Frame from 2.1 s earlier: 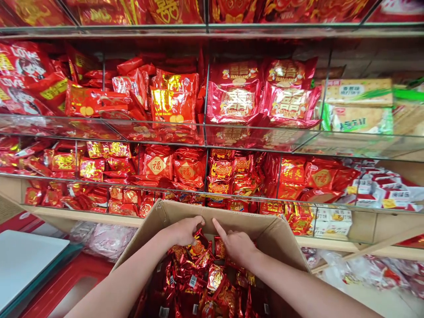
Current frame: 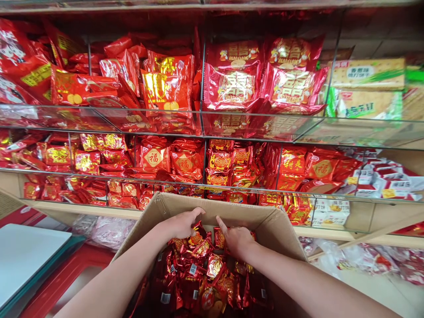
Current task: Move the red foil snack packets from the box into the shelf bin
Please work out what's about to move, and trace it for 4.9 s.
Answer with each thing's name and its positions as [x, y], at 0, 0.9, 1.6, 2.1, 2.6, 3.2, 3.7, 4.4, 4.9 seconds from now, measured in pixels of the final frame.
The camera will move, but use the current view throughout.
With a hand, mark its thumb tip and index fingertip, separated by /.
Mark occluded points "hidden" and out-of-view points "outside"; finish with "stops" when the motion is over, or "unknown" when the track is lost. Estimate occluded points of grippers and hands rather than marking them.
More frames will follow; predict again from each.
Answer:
red foil snack packet: [196, 236] [210, 221] [211, 212] [213, 212] [212, 212] [237, 184] [234, 148] hidden hidden
left hand: [193, 233]/[205, 214] [210, 222]/[214, 209] [208, 203]/[207, 195] [213, 209]/[213, 199] [220, 221]/[219, 210] [199, 192]/[206, 201] stops
right hand: [234, 240]/[218, 219] [216, 217]/[218, 225] [220, 210]/[218, 215] [219, 216]/[220, 217] [219, 213]/[220, 213] [247, 181]/[246, 179] [238, 145]/[243, 144] [222, 145]/[227, 146] [233, 155]/[234, 157]

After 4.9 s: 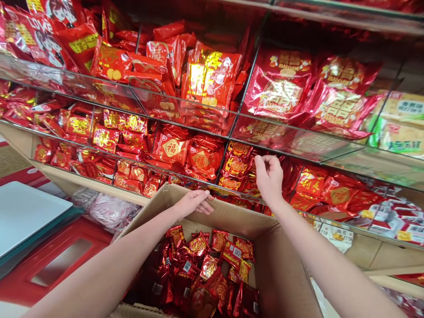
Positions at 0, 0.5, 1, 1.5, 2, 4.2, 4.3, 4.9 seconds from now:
red foil snack packet: [199, 244] [204, 234] [208, 225] [228, 214] [230, 206] hidden hidden hidden
left hand: [210, 191]/[213, 199] [210, 192]/[213, 200] [215, 204]/[216, 201] [227, 202]/[233, 208] [224, 201]/[226, 213] [202, 207]/[197, 222] [202, 207]/[197, 222] [188, 234]/[189, 226]

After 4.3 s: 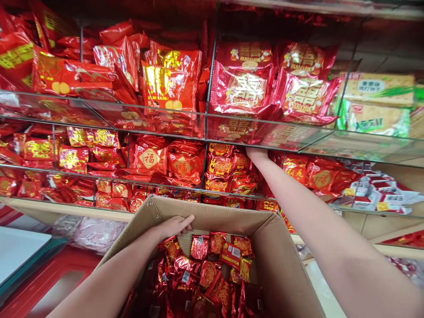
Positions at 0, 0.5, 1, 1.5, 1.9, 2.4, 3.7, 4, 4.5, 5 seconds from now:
red foil snack packet: [171, 246] [171, 246] [171, 246] [174, 256] [174, 258] [173, 261] [234, 234] [236, 236] [241, 248] [249, 227]
left hand: [194, 216]/[191, 232] [183, 247]/[185, 237] [183, 249]/[185, 238] [184, 248]/[184, 241] [177, 254]/[181, 243] [175, 251]/[177, 245] [216, 219]/[214, 219] [217, 218]/[214, 219] [221, 231]/[222, 231] [220, 220]/[221, 213]

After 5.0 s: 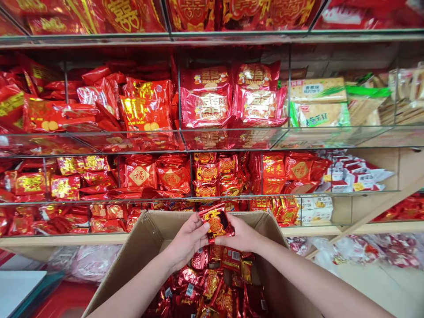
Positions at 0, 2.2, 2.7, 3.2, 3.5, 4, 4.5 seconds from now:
left hand: [211, 224]/[212, 218] [199, 222]/[200, 219] [199, 222]/[200, 219] [199, 222]/[200, 219] [199, 222]/[200, 219] [200, 223]/[201, 220] [196, 252]/[200, 239]
right hand: [218, 239]/[214, 220] [243, 152]/[241, 154] [237, 160]/[241, 154] [241, 167]/[240, 156] [236, 183]/[236, 179] [237, 272]/[228, 251] [236, 286]/[231, 268]

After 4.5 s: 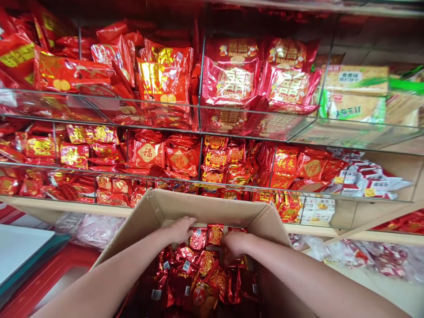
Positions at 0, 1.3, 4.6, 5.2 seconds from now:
red foil snack packet: [197, 238] [223, 204] hidden hidden
red foil snack packet: hidden [189, 250] [188, 254] [211, 236]
left hand: [195, 233]/[199, 222] [211, 202]/[213, 194] [183, 258]/[190, 246] [206, 230]/[206, 229]
right hand: [230, 268]/[226, 252] [230, 203]/[227, 200] [227, 200]/[223, 200] [221, 228]/[221, 224]

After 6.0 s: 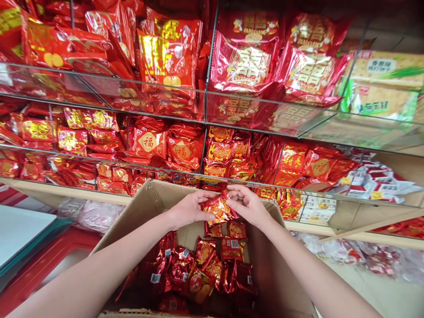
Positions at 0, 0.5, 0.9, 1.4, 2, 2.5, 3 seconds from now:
red foil snack packet: [219, 208] [216, 202] [216, 200] [274, 147] hidden hidden hidden
left hand: [215, 220]/[218, 197] [209, 195]/[214, 193] [205, 189]/[206, 188] [200, 189]/[200, 187] [200, 192]/[201, 188] stops
right hand: [228, 204]/[226, 190] [226, 206]/[227, 201] [226, 204]/[232, 203] [271, 149]/[274, 153] [266, 144]/[271, 141] [267, 135]/[269, 135] unknown

